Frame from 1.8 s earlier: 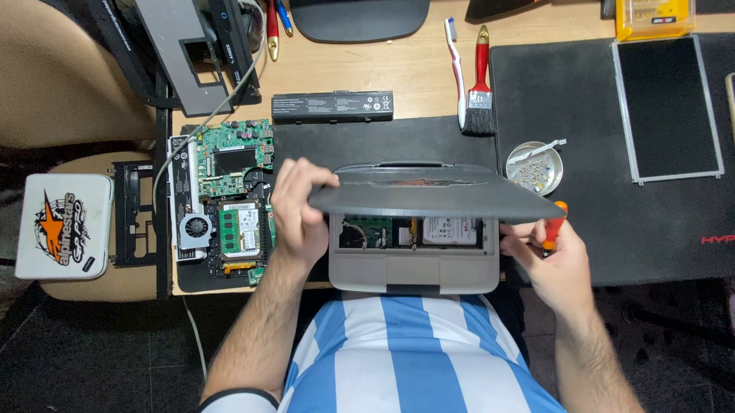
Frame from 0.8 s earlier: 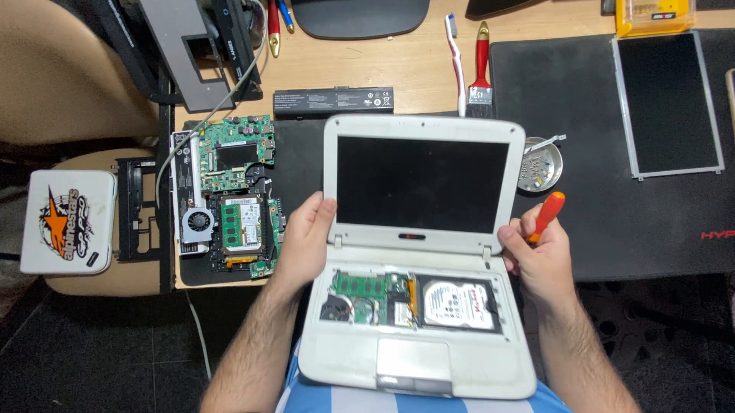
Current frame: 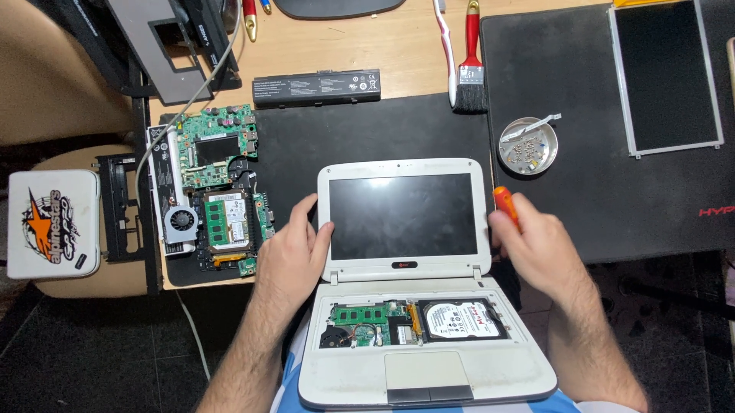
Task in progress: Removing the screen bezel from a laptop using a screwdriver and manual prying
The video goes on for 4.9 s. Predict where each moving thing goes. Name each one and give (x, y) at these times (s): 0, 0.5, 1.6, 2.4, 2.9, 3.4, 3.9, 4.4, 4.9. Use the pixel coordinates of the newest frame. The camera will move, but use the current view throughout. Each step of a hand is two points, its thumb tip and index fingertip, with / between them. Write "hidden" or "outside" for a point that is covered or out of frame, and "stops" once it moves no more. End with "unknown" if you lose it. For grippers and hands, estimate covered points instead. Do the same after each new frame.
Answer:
red and orange screwdriver: (508, 211) (503, 136) (500, 142) (491, 138) stops
left hand: (327, 227)/(314, 200) (351, 199)/(346, 175) (353, 198)/(346, 176) (353, 198)/(346, 178) stops
right hand: (493, 214)/(500, 234) (489, 141)/(517, 100) (483, 143)/(497, 122) (499, 124)/(492, 102) (502, 125)/(489, 124) (510, 119)/(489, 109) (499, 138)/(497, 118) (503, 126)/(491, 120) (504, 129)/(484, 115)

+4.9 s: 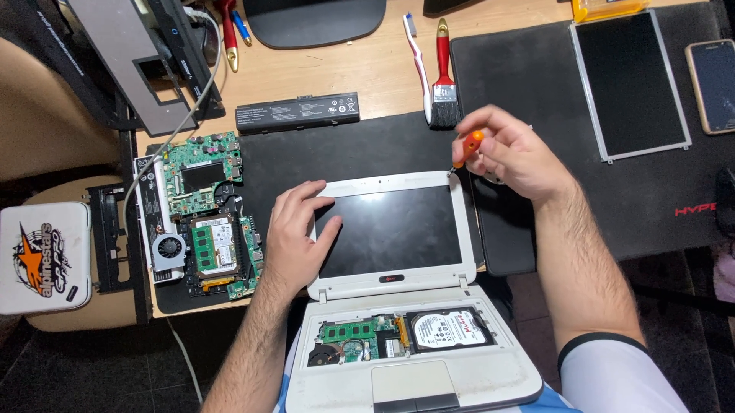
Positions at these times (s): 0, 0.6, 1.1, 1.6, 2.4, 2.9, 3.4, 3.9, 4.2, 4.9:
red and orange screwdriver: (467, 150) (464, 148) (469, 147) (521, 120) (428, 160) (316, 151) (319, 156) (318, 165) (324, 162) (330, 166)
left hand: (338, 216)/(332, 202) (338, 216)/(332, 202) (339, 216)/(332, 202) (337, 217)/(332, 202) (314, 210)/(288, 187) (314, 210)/(308, 211) (321, 210)/(317, 216) (333, 211)/(328, 212) stops
right hand: (478, 143)/(459, 130) (475, 134)/(456, 134) (458, 158)/(455, 129) (535, 104)/(523, 102) (411, 179)/(406, 156) (308, 168)/(310, 151) (314, 177)/(312, 149) (309, 166)/(297, 154) (324, 161)/(301, 138) (323, 168)/(324, 149)

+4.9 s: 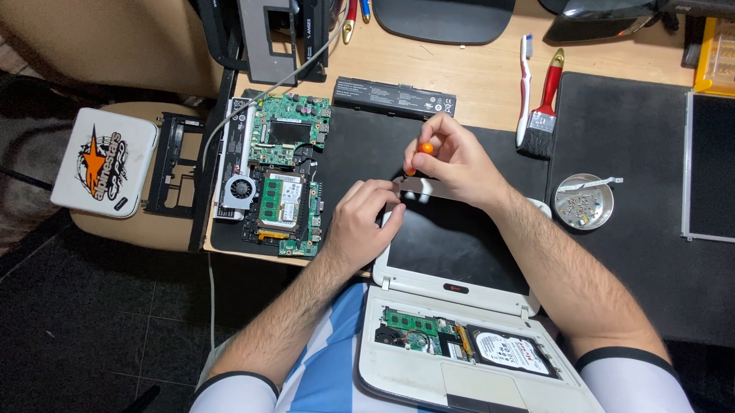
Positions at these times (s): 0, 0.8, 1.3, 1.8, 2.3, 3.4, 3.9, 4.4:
red and orange screwdriver: (418, 158) (412, 158) (416, 157) (412, 154) (414, 155) (486, 147) (655, 189) (606, 265)
left hand: (402, 202)/(396, 204) (402, 200)/(396, 204) (402, 201)/(396, 205) (402, 201)/(396, 204) (404, 202)/(398, 185) (402, 204)/(396, 178) (412, 217)/(402, 193) (392, 232)/(390, 215)
right hand: (411, 158)/(417, 141) (419, 146)/(405, 149) (417, 151)/(418, 138) (427, 135)/(402, 137) (410, 156)/(407, 138) (491, 131)/(486, 132) (628, 185)/(637, 184) (605, 267)/(582, 263)

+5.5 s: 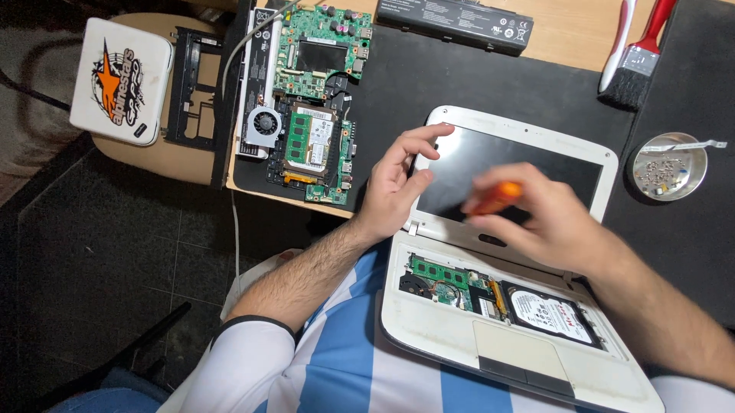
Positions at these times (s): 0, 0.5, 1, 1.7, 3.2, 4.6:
red and orange screwdriver: (494, 200) (442, 203) (436, 214) (445, 211) (457, 214) (449, 203)
left hand: (430, 167)/(435, 161) (420, 158)/(437, 157) (411, 168)/(439, 162) stops
right hand: (477, 226)/(480, 183) (437, 208)/(438, 184) (431, 235)/(420, 217) (453, 219)/(425, 198) (453, 230)/(440, 214) (452, 215)/(436, 202)

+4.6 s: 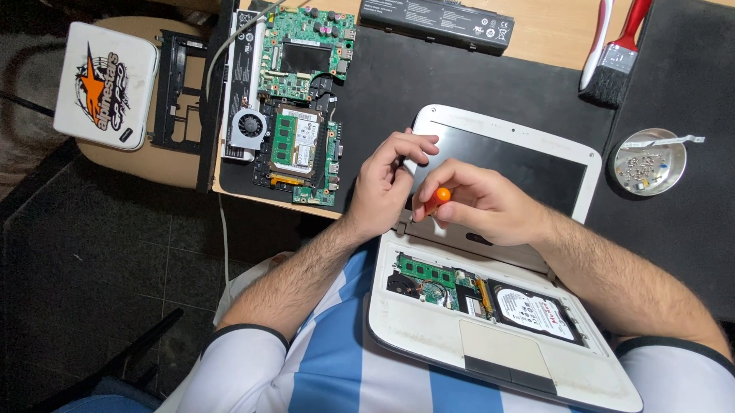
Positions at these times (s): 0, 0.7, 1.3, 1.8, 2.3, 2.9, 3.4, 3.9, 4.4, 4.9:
red and orange screwdriver: (434, 202) (439, 200) (439, 211) (438, 194) (601, 169) outside (709, 157) outside (672, 148) (674, 150)
round metal dish of screws: (649, 162) (649, 162) (649, 162) (649, 162) (649, 162) (649, 162) (663, 139) (667, 107) stops
left hand: (402, 164)/(422, 165) (403, 164)/(422, 164) (402, 163)/(423, 164) (402, 165)/(422, 165) (402, 171)/(422, 163) (409, 162)/(421, 155) (416, 165)/(417, 159) (416, 163)/(418, 153) (449, 153)/(471, 116) (463, 159)/(471, 118)
right hand: (438, 213)/(421, 201) (445, 208)/(428, 199) (438, 228)/(428, 203) (427, 206)/(413, 190) (549, 192)/(597, 158) outside/(734, 179) (636, 162)/(686, 169) (710, 142)/(708, 164) (644, 145)/(685, 135) (644, 142)/(690, 138)

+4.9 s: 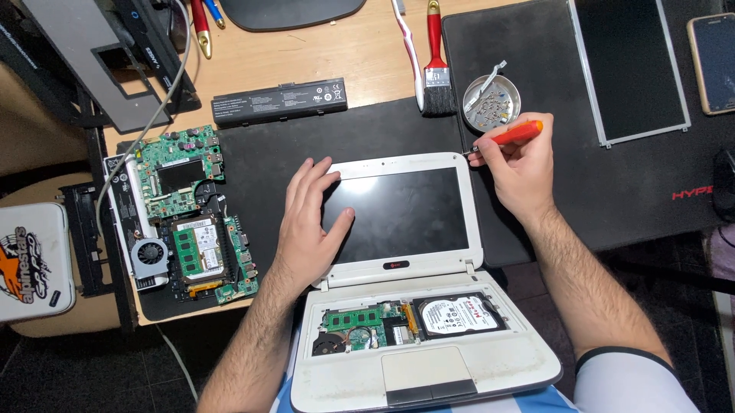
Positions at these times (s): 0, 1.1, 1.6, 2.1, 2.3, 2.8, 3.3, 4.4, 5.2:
red and orange screwdriver: (508, 137) (510, 151) (532, 132) (492, 141) (403, 152) (311, 137) (306, 148) (308, 138) (285, 154)
left hand: (349, 210)/(339, 174) (380, 169)/(355, 166) (379, 167)/(361, 163) (314, 188)/(304, 160) (303, 194)/(296, 174) (297, 196)/(302, 188) (295, 196)/(301, 189) (295, 196)/(301, 189) (308, 200)/(299, 190)
right hand: (484, 139)/(513, 123) (486, 154)/(526, 132) (504, 131)/(542, 109) (461, 155)/(501, 119) (383, 178)/(396, 122) (304, 163)/(301, 125) (299, 172)/(298, 137) (304, 168)/(298, 122) (294, 175)/(265, 141)

